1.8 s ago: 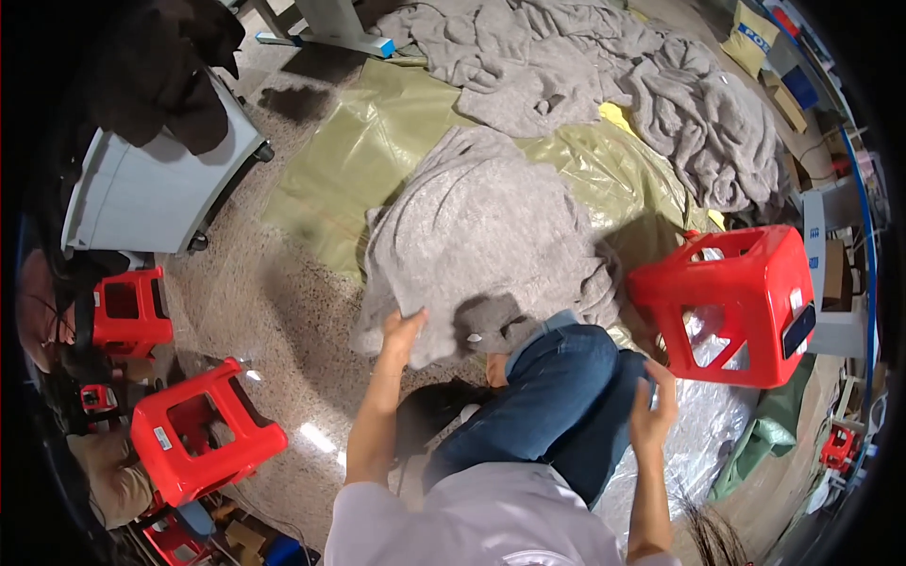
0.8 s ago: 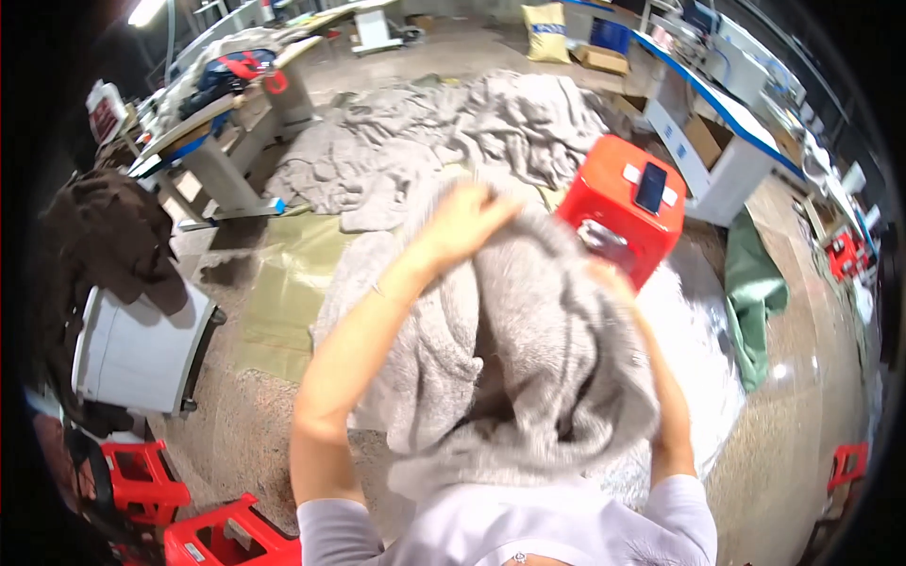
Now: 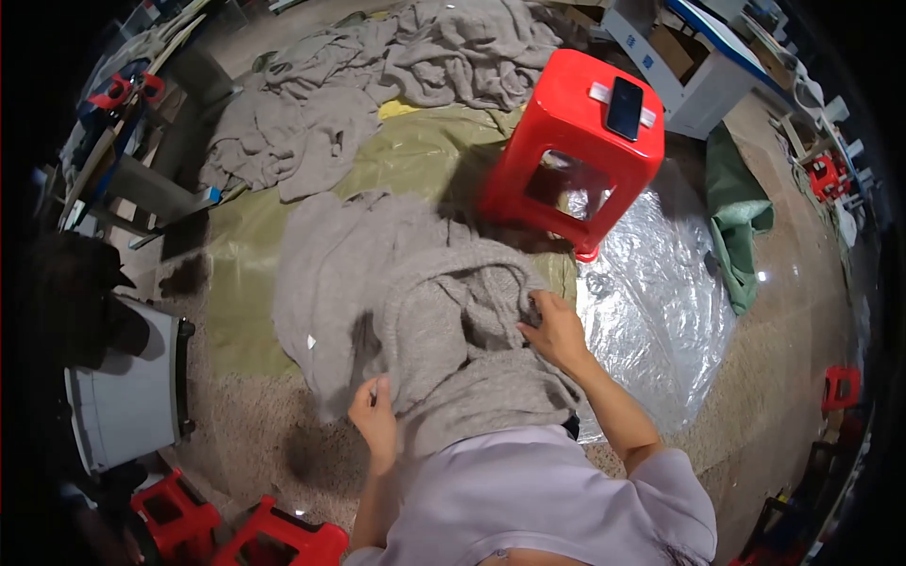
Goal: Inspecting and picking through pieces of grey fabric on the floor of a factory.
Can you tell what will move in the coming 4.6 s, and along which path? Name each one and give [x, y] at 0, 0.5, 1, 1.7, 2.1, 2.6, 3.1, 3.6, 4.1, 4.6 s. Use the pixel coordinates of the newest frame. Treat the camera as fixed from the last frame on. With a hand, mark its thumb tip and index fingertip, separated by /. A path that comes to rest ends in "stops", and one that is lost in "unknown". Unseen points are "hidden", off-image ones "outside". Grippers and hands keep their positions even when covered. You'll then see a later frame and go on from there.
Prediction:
left hand: [388, 383]/[382, 380] [482, 340]/[478, 310] [444, 361]/[443, 346] [429, 337]/[428, 322] [428, 341]/[428, 332] [422, 339]/[426, 330] [433, 356]/[428, 344] [431, 360]/[423, 353] [431, 368]/[430, 367] [414, 370]/[418, 358]
right hand: [532, 316]/[535, 300] [573, 326]/[571, 317] [470, 370]/[461, 360] [445, 374]/[426, 361] [447, 374]/[428, 360] [462, 383]/[451, 370] [457, 362]/[445, 345] [449, 376]/[454, 362] [451, 380]/[461, 368] [498, 316]/[493, 305]

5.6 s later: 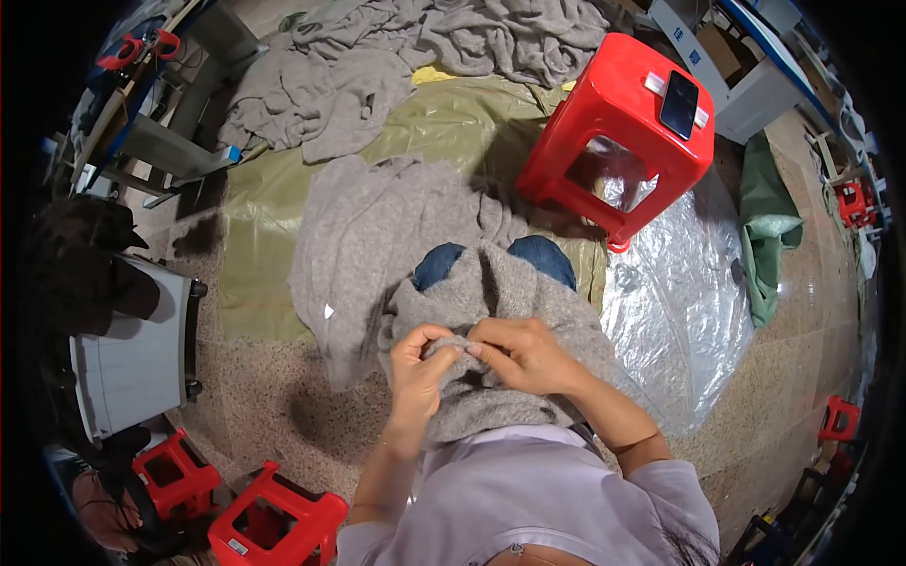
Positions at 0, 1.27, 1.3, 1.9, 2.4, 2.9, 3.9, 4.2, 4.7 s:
left hand: [460, 348]/[458, 340] [439, 337]/[447, 337] [445, 339]/[452, 338] [469, 361]/[469, 349] [464, 353]/[467, 342] [442, 355]/[446, 348] [449, 355]/[448, 347] [446, 343]/[446, 335] [401, 335]/[413, 328]
right hand: [477, 351]/[475, 347] [573, 344]/[569, 324] [557, 355]/[553, 337] [500, 358]/[485, 342] [493, 360]/[489, 350] [487, 335]/[483, 310] [462, 336]/[467, 339] [458, 344]/[463, 343] [578, 340]/[554, 320]

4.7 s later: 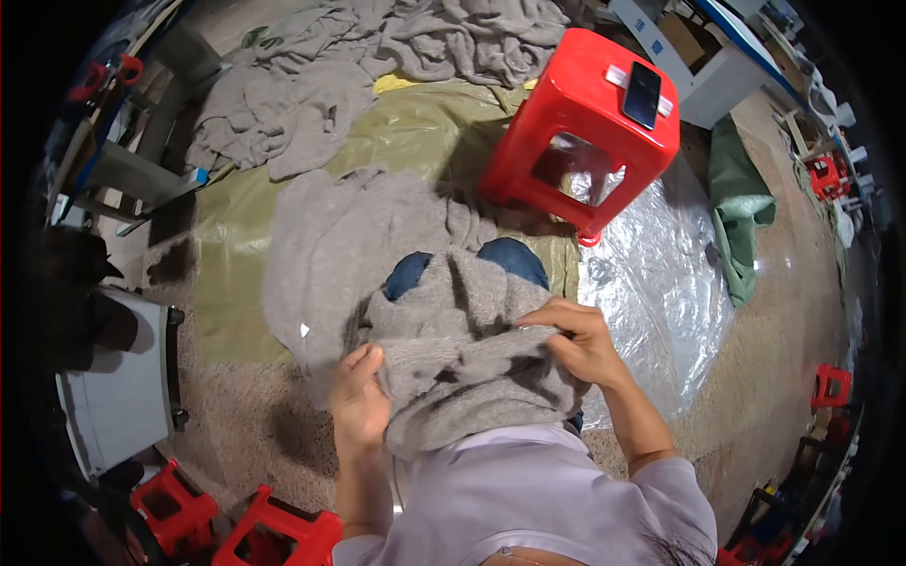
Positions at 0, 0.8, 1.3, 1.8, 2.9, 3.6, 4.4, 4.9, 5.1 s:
left hand: [377, 349]/[388, 341] [435, 362]/[430, 347] [442, 374]/[438, 364] [444, 376]/[439, 369] [437, 334]/[438, 320] [448, 339]/[449, 327] [455, 353]/[446, 345] [445, 364]/[449, 348] [440, 360]/[444, 339]
right hand: [555, 340]/[529, 323] [464, 367]/[456, 359] [483, 374]/[452, 359] [473, 391]/[469, 374] [558, 336]/[539, 308] [496, 364]/[484, 347] [495, 363]/[473, 342] [476, 369]/[475, 354] [486, 355]/[480, 339]

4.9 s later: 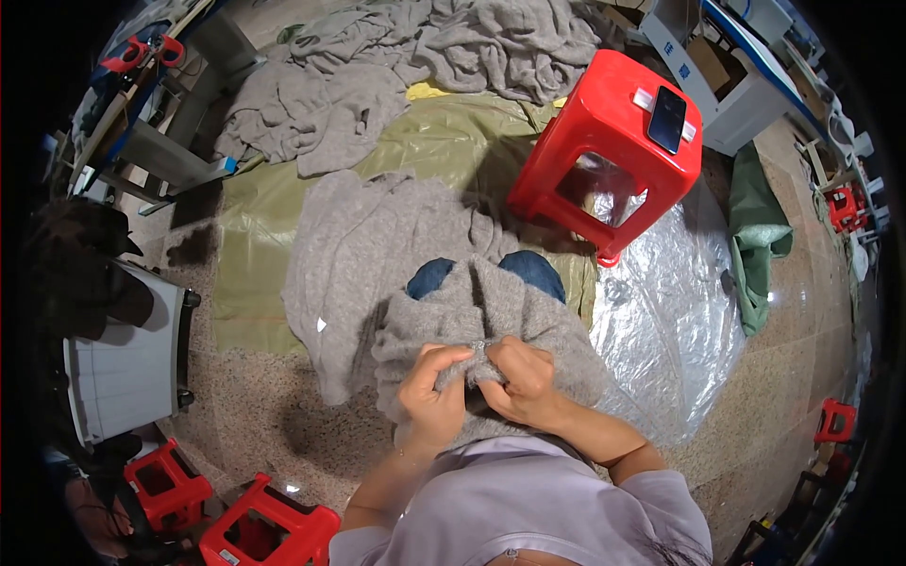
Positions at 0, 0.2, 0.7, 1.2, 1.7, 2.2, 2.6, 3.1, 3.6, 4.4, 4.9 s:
left hand: [458, 367]/[464, 351] [453, 363]/[459, 343] [450, 353]/[452, 349] [445, 362]/[447, 352] [446, 355]/[448, 347] [406, 356]/[410, 347] [371, 352]/[383, 332] [388, 343]/[398, 335] [444, 352]/[450, 349] [455, 371]/[453, 364] [448, 368]/[445, 365]
right hand: [488, 374]/[488, 358] [499, 361]/[494, 345] [463, 358]/[463, 330] [463, 345]/[471, 348] [459, 346]/[463, 348] [472, 355]/[474, 346] [550, 344]/[538, 317] [542, 339]/[545, 319] [504, 365]/[495, 355] [472, 373]/[466, 357] [466, 374]/[478, 377]

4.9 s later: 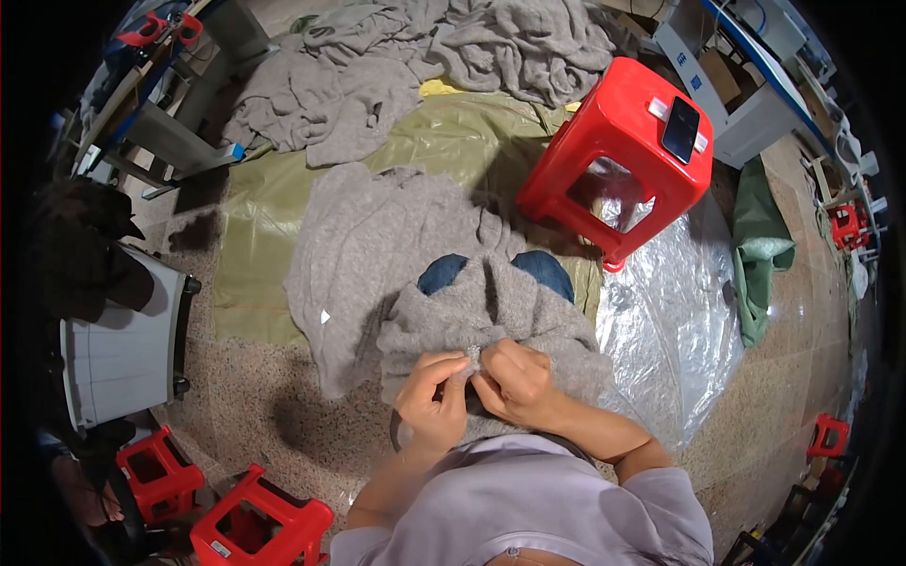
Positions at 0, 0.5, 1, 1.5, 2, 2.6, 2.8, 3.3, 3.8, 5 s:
grey knit garment: [493, 344] [493, 348] [493, 347] [486, 372] [355, 416] [335, 458] [260, 303] [291, 43] hidden hidden
grey knit garment: [378, 249] [378, 249] [378, 249] [378, 249] [378, 249] [378, 249] [378, 249] [378, 249] [381, 262] [504, 347]
left hand: [462, 365]/[460, 361] [449, 365]/[451, 360] [460, 353]/[452, 323] [464, 417]/[475, 346] [301, 474]/[304, 440] [300, 461]/[299, 412] [188, 247]/[187, 212] [285, 215]/[275, 196] [359, 361]/[348, 364] [470, 284]/[471, 259]
right hand: [479, 371]/[492, 374] [486, 367]/[482, 356] [496, 357]/[487, 338] [569, 404]/[552, 372] [354, 497]/[270, 462] [437, 343]/[427, 316] [451, 324]/[444, 313] [463, 302]/[461, 303] [471, 306]/[468, 304] [628, 309]/[617, 310]

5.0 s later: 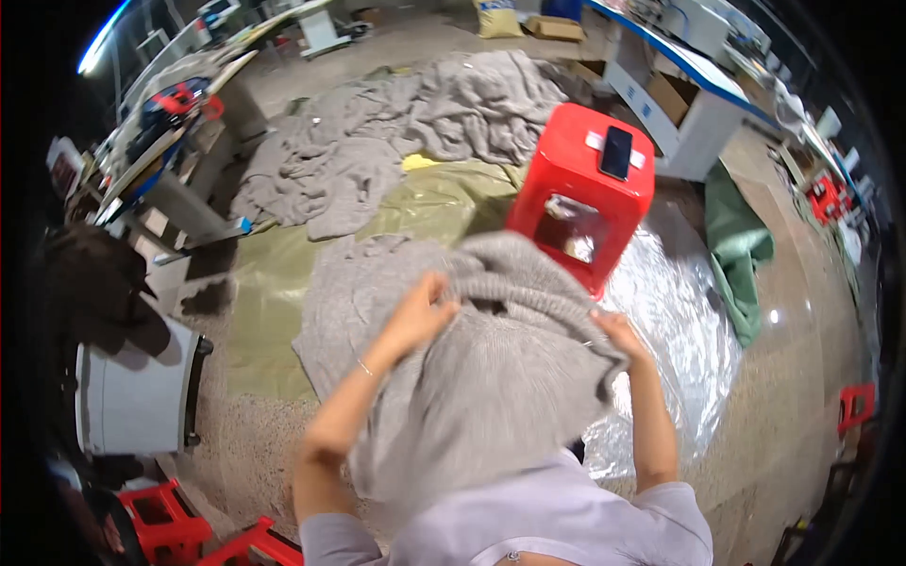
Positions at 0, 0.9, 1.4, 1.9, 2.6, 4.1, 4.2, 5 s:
grey knit garment: [488, 368] [485, 366] [500, 356] [458, 347] [461, 346] [461, 344] [461, 343] [457, 350]
left hand: [444, 300]/[443, 282] [399, 372]/[392, 353] [390, 345]/[384, 331] [457, 360]/[457, 346] [434, 356]/[434, 345] [444, 370]/[445, 363] [442, 367]/[444, 360] [452, 373]/[450, 366]
right hand: [593, 316]/[586, 322] [589, 347]/[590, 342] [664, 311]/[663, 307] [491, 376]/[479, 371] [461, 387]/[447, 373] [465, 373]/[475, 370] [464, 373]/[474, 371] [457, 361]/[452, 339]

